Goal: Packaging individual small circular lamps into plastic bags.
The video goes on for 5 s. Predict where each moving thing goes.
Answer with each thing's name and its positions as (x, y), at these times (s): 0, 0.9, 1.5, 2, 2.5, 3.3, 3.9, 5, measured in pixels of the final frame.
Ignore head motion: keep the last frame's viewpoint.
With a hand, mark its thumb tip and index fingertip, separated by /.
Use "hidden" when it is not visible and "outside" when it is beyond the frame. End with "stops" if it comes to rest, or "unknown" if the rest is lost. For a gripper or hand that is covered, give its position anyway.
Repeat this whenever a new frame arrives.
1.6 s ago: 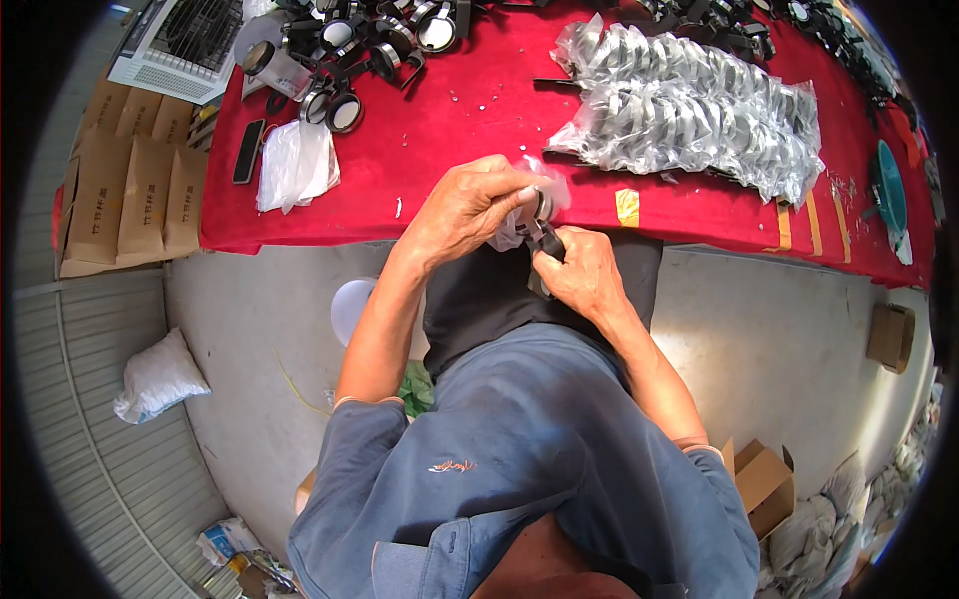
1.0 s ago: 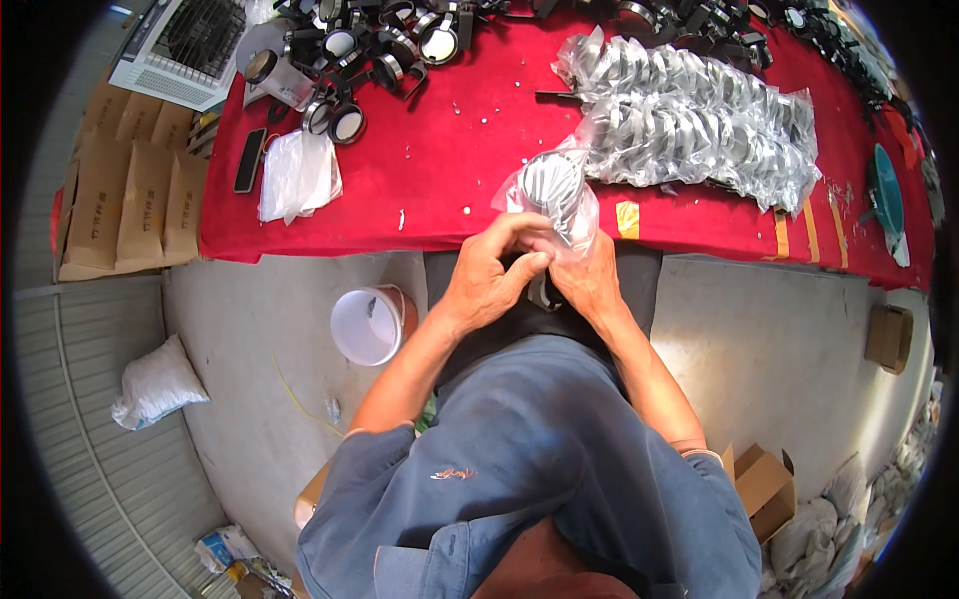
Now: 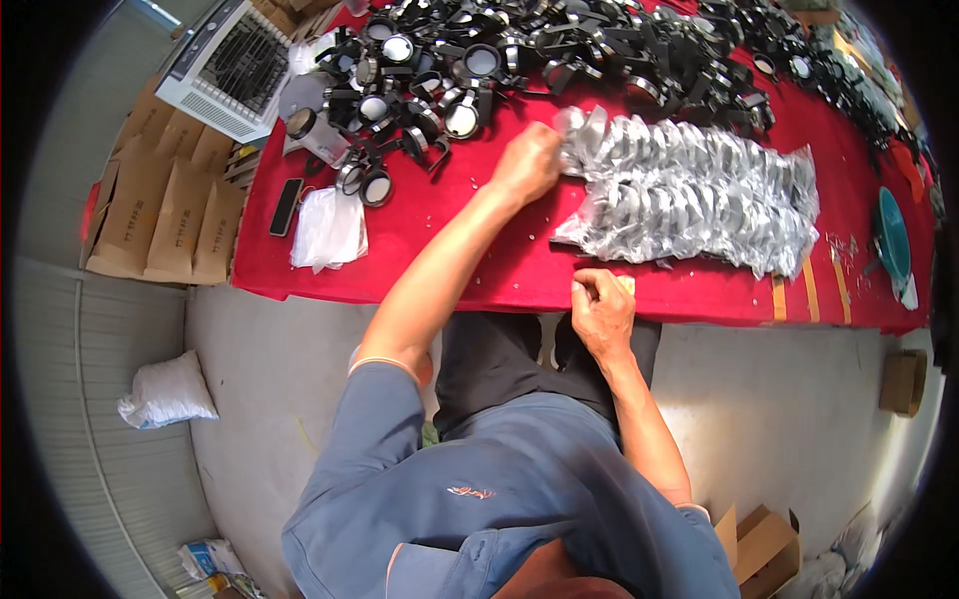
round lamp with black handle: hidden (468, 95) (530, 234) (587, 241) (574, 238) (565, 218) (551, 223) (560, 280)
clear plastic bag: hidden (327, 224) (327, 224) (327, 224) (333, 228) (500, 252) (507, 282) (521, 247)
left hand: (563, 162)/(559, 147) (466, 80)/(465, 95) (540, 302)/(531, 294) (380, 252)/(348, 229) (304, 218)/(316, 211) (426, 223)/(418, 211) (510, 269)/(512, 279) (524, 251)/(526, 238)
right hand: (579, 284)/(581, 279) (581, 288)/(583, 283) (534, 289)/(535, 283) (570, 298)/(556, 296) (578, 296)/(555, 294) (540, 276)/(542, 259) (523, 286)/(532, 277) (573, 328)/(592, 315)

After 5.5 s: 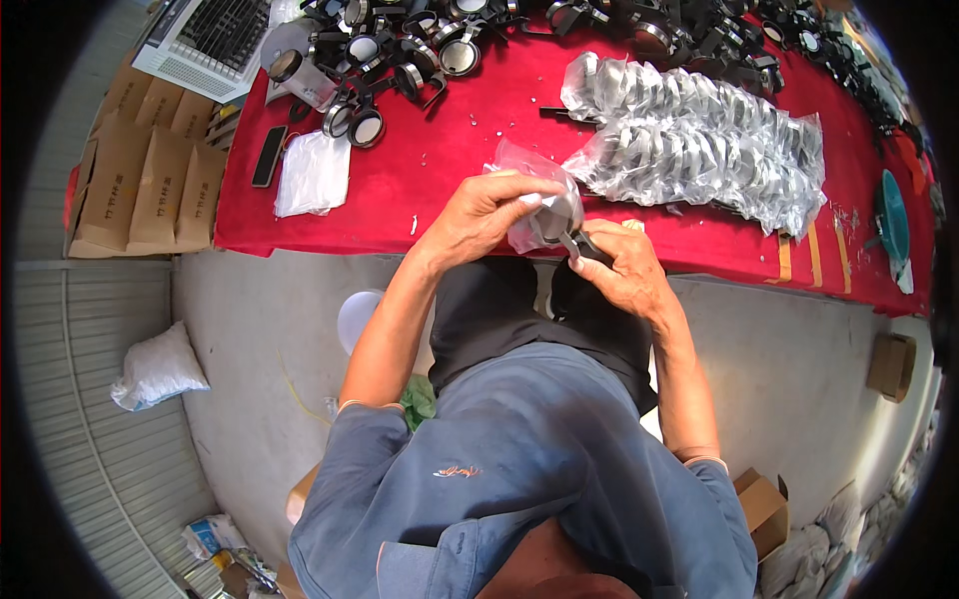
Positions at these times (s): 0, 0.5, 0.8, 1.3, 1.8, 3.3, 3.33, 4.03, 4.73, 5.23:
round lamp with black handle: (551, 214) (551, 211) (556, 197) (566, 177) (497, 179) (581, 165) stops
clear plastic bag: (535, 192) (528, 185) (534, 201) (550, 187) (500, 182) (576, 165) stops
round lamp with black handle: (366, 129) (366, 129) (366, 129) (366, 129) (366, 129) (367, 121) (367, 124) (464, 259) (520, 262) (534, 251)
left hand: (538, 205)/(558, 190) (547, 204)/(569, 192) (535, 205)/(556, 188) (573, 262)/(579, 232) (530, 229)/(523, 211) (418, 136)/(406, 125) (391, 134)/(380, 121) (468, 269)/(477, 238) (327, 177)/(320, 177) (296, 170)/(297, 169)
right hand: (578, 266)/(584, 256) (573, 262)/(593, 250) (568, 258)/(589, 252) (574, 234)/(571, 217) (531, 249)/(521, 208) (639, 240)/(631, 231) (638, 239)/(630, 231) (538, 301)/(527, 236) (553, 315)/(554, 302) (555, 306)/(560, 293)

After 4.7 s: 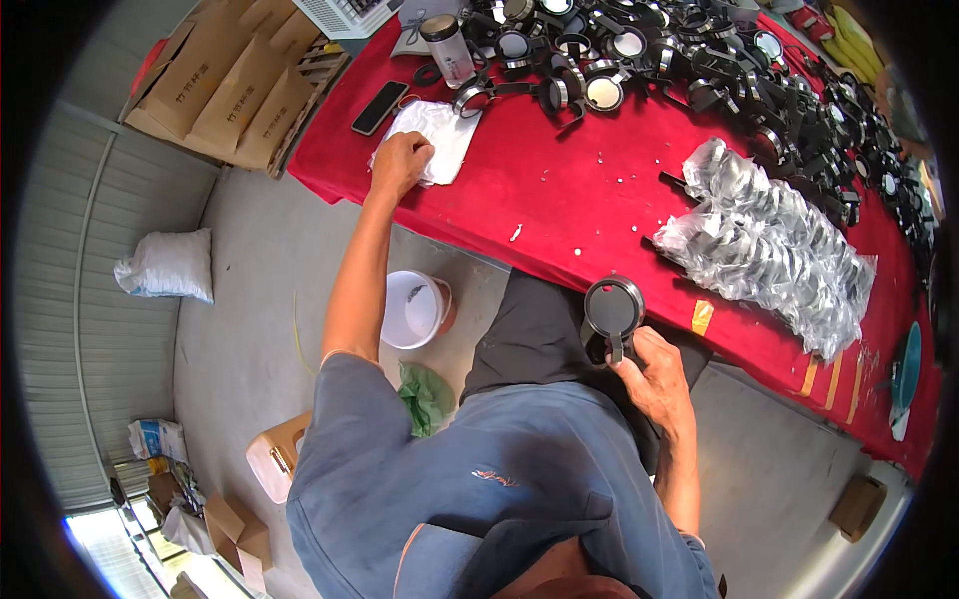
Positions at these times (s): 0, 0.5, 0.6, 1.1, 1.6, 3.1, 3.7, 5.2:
round lamp with black handle: (613, 305) (629, 301) (642, 295) (685, 209) (683, 215) (651, 292) (680, 239) (707, 164)
clear plastic bag: (433, 141) (432, 142) (430, 135) (599, 212) (630, 254) (647, 291) (671, 246) (706, 161)
left hand: (433, 150)/(424, 147) (406, 130)/(405, 130) (396, 124)/(392, 122) (581, 251)/(579, 241) (617, 275)/(616, 243) (621, 287)/(614, 284) (624, 279)/(620, 279) (681, 163)/(668, 154)
right hand: (615, 362)/(619, 351) (620, 354)/(627, 344) (627, 349)/(628, 339) (622, 258)/(631, 237) (627, 264)/(641, 259) (647, 328)/(662, 317) (654, 292)/(661, 282) (673, 300)/(676, 290)

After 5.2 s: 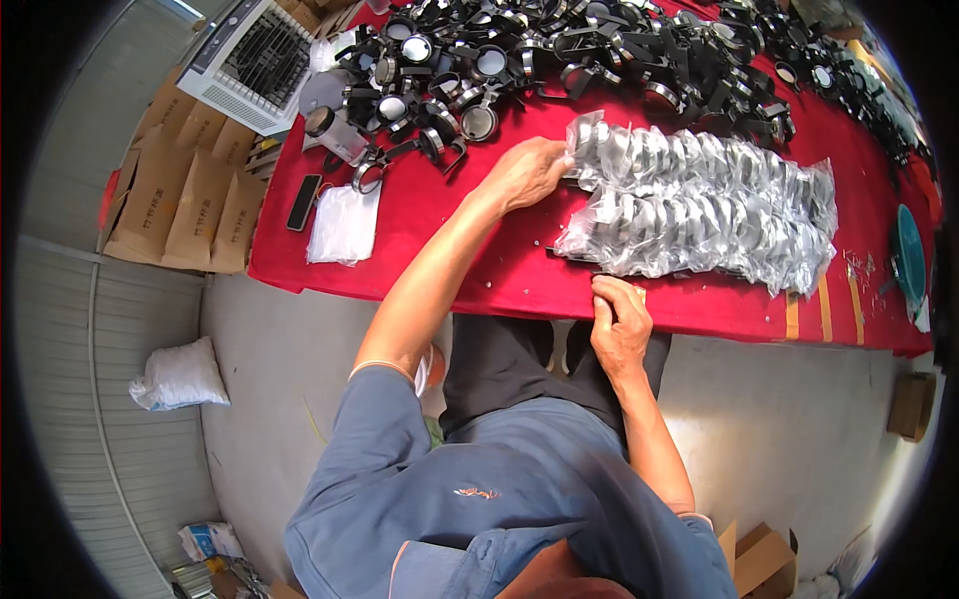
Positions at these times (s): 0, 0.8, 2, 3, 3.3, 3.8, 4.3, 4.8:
round lamp with black handle: (478, 123) (464, 139) (548, 303) (551, 217) (583, 215) (538, 305) (545, 304) (553, 275)
clear plastic bag: (343, 225) (343, 225) (352, 220) (503, 283) (505, 263) (554, 277) (555, 284) (542, 275)
left hand: (569, 157)/(558, 152) (484, 148)/(454, 127) (339, 226)/(337, 226) (496, 285)/(480, 267) (488, 264)/(486, 264) (515, 270)/(514, 263) (529, 282)/(528, 281) (555, 329)/(563, 321)
right hand: (602, 296)/(600, 286) (598, 299)/(598, 288) (561, 356)/(558, 359) (513, 279)/(531, 264) (537, 266)/(549, 257) (566, 350)/(575, 343) (571, 343)/(589, 329) (558, 314)/(572, 303)

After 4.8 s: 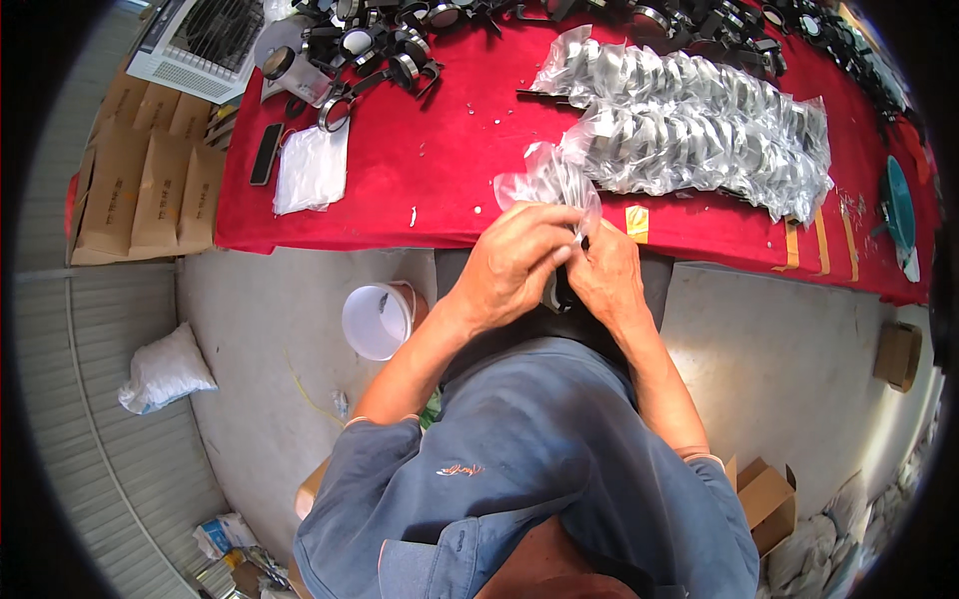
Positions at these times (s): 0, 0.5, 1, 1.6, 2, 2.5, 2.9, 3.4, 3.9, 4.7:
round lamp with black handle: (560, 189) (542, 174) (501, 116) (580, 145) (556, 140) stops
clear plastic bag: (548, 189) (543, 182) (503, 124) (576, 143) (549, 140) stops
round lamp with black handle: (405, 69) (405, 69) (405, 69) (405, 69) (405, 69) (442, 60) (506, 148) (504, 190) (509, 177) (544, 132)
clear plastic bag: hidden hidden hidden (310, 168) (310, 168) (310, 168) (310, 168) (321, 162) (326, 149) (484, 189)
clear plastic bag: hidden hidden hidden hidden hidden hidden hidden hidden (323, 156) (438, 194)
left hand: (562, 251)/(571, 240) (545, 233)/(540, 225) (507, 180)/(492, 160) (561, 153)/(561, 140) (448, 99)/(424, 101) (447, 103)/(452, 111) (522, 240)/(514, 230) (315, 171)/(313, 170) (334, 176)/(331, 172) (462, 186)/(463, 190)
right hand: (560, 236)/(573, 225) (559, 249)/(551, 209) (576, 235)/(575, 209) (617, 223)/(615, 212) (618, 226)/(614, 216) (602, 218)/(598, 206) (530, 204)/(506, 208) (582, 249)/(539, 250) (516, 256)/(504, 249) (515, 198)/(521, 196)

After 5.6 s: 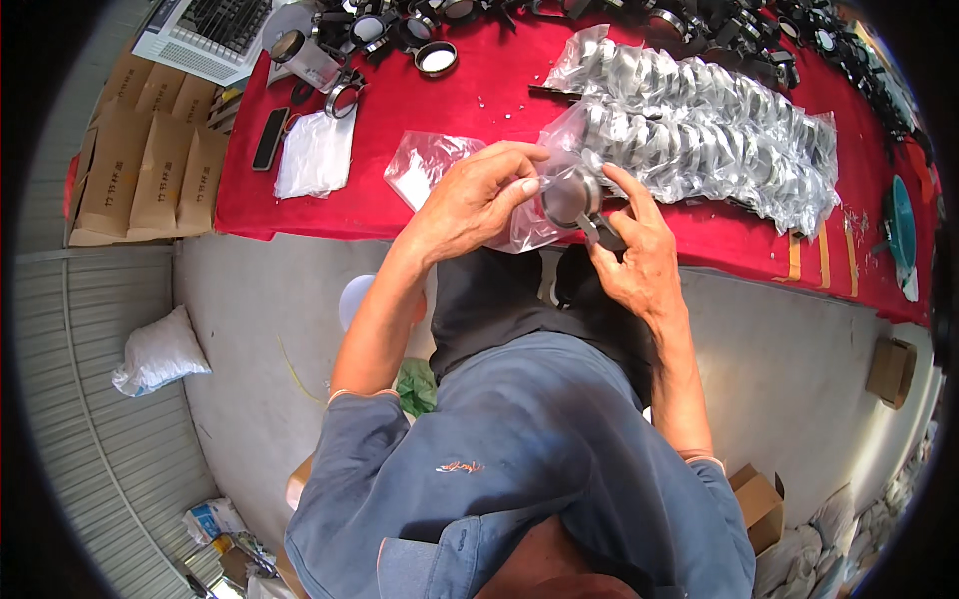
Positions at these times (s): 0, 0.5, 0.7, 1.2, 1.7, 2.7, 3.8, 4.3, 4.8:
round lamp with black handle: (569, 196) (568, 166) (576, 143) (518, 155) (498, 45) (545, 60) stops
clear plastic bag: (542, 202) (544, 165) (558, 160) (521, 164) (497, 49) (541, 59) stops
round lamp with black handle: (436, 60) (436, 60) (436, 60) (436, 60) (436, 60) (430, 51) (551, 244) (584, 221) (581, 147)
clear plastic bag: (427, 168) (427, 168) (427, 168) (427, 168) (427, 168) (427, 168) (427, 168) (443, 186) (494, 212)
left hand: (534, 184)/(530, 182) (585, 233)/(580, 222) (558, 238)/(558, 222) (543, 230)/(536, 194) (514, 87)/(493, 70) (440, 66)/(427, 60) (412, 178)/(390, 177) (409, 169)/(406, 170) (502, 217)/(486, 189)
right hand: (596, 243)/(606, 229) (577, 216)/(585, 209) (575, 197)/(590, 199) (534, 233)/(526, 193) (589, 218)/(593, 210) (604, 216)/(606, 211) (555, 300)/(541, 286) (566, 282)/(558, 270) (523, 236)/(535, 203)

